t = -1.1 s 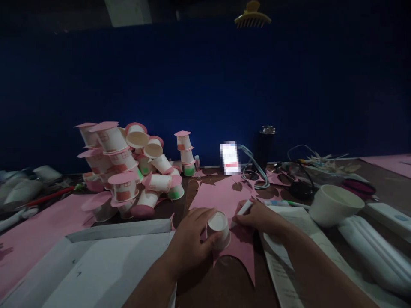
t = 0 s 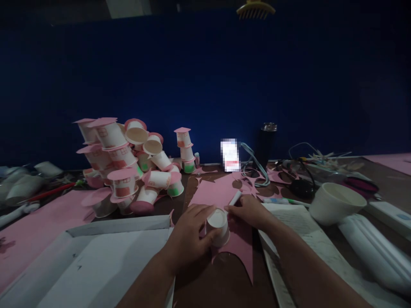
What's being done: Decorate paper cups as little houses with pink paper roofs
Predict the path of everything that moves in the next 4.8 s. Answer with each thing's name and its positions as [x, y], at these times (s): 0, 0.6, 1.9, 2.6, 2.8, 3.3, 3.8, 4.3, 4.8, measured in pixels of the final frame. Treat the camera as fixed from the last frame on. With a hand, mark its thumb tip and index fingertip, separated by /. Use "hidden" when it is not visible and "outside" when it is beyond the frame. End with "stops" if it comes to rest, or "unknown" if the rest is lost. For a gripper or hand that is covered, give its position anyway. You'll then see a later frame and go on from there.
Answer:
white marker with pink end: [234, 201] [229, 198] [225, 198] [217, 196] hidden hidden hidden [261, 216] [223, 259]
right hand: [226, 207]/[230, 215] [221, 204]/[225, 211] [216, 205]/[215, 204] [211, 206]/[210, 205] unknown

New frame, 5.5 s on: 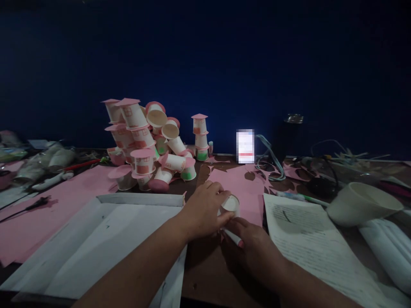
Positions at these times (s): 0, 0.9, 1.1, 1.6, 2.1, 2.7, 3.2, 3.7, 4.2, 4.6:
small white paper cup: [231, 209] [230, 211] [230, 211] [231, 211] [232, 210] [231, 210] [231, 210] [231, 211] [200, 161] [207, 158]
white marker with pink end: [232, 237] [251, 247] [252, 242] [276, 199] [281, 205] [251, 229] [252, 225] [278, 208] [278, 200] [268, 201]
left hand: [234, 214]/[235, 197] [231, 214]/[235, 198] [231, 214]/[234, 199] [230, 213]/[234, 199] [230, 213]/[237, 201] [234, 214]/[236, 200] [232, 213]/[236, 199] [232, 213]/[235, 196] [200, 161]/[190, 148] [206, 158]/[202, 147]
right hand: [226, 238]/[216, 222] [243, 246]/[235, 237] [244, 242]/[237, 236] [263, 197]/[259, 196] [270, 202]/[267, 208] [242, 228]/[242, 233] [243, 226]/[244, 230] [268, 202]/[264, 207] [270, 195]/[263, 191] [259, 197]/[254, 193]

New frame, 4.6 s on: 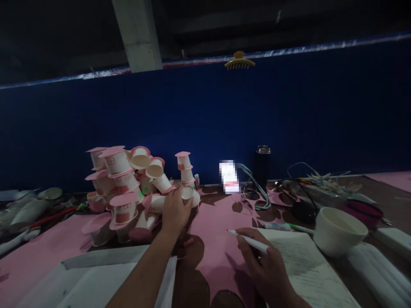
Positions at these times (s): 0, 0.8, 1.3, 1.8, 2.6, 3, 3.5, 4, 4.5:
small white paper cup: [189, 197] [193, 198] [190, 199] [190, 199] [190, 199] [193, 196] [200, 188] [216, 223] [233, 212]
white marker with pink end: [250, 241] [248, 244] [254, 237] [260, 236] [234, 232] [236, 233] [239, 230] [248, 224] [257, 227]
left hand: [189, 196]/[184, 185] [193, 196]/[189, 189] [199, 218]/[200, 219] [179, 218]/[181, 217] [191, 239]/[189, 242] [194, 196]/[192, 189] [204, 188]/[197, 180] [214, 219]/[203, 201] [220, 221]/[227, 233]
right hand: [240, 239]/[237, 234] [239, 241]/[233, 238] [244, 234]/[240, 230] [251, 232]/[248, 224] [226, 230]/[223, 220] [231, 232]/[226, 223] [232, 239]/[228, 217] [238, 218]/[237, 215] [243, 219]/[242, 221]

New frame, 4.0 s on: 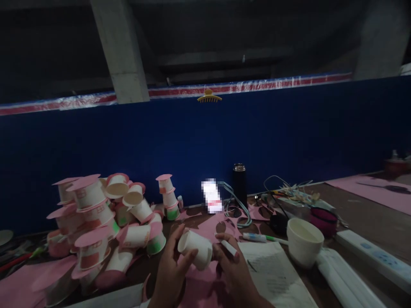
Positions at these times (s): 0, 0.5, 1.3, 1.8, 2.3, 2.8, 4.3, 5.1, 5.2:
small white paper cup: [196, 249] [213, 235] [209, 243] [206, 243] [204, 244] stops
white marker with pink end: [227, 246] [235, 248] [232, 242] [235, 238] [229, 260] [224, 263] [223, 264] stops
left hand: [193, 246]/[184, 225] [199, 247]/[208, 260] [210, 260]/[211, 265] unknown
right hand: [216, 241]/[217, 237] [221, 242]/[222, 243] [219, 238]/[224, 230] [223, 234]/[226, 225] [219, 261]/[213, 247] [215, 261]/[210, 255] [212, 261]/[207, 256] [212, 267]/[206, 263] [212, 268]/[206, 263]

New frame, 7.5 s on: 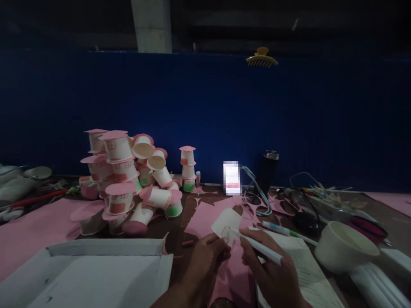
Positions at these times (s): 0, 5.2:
left hand: [233, 236]/[228, 244] [215, 232]/[214, 233]

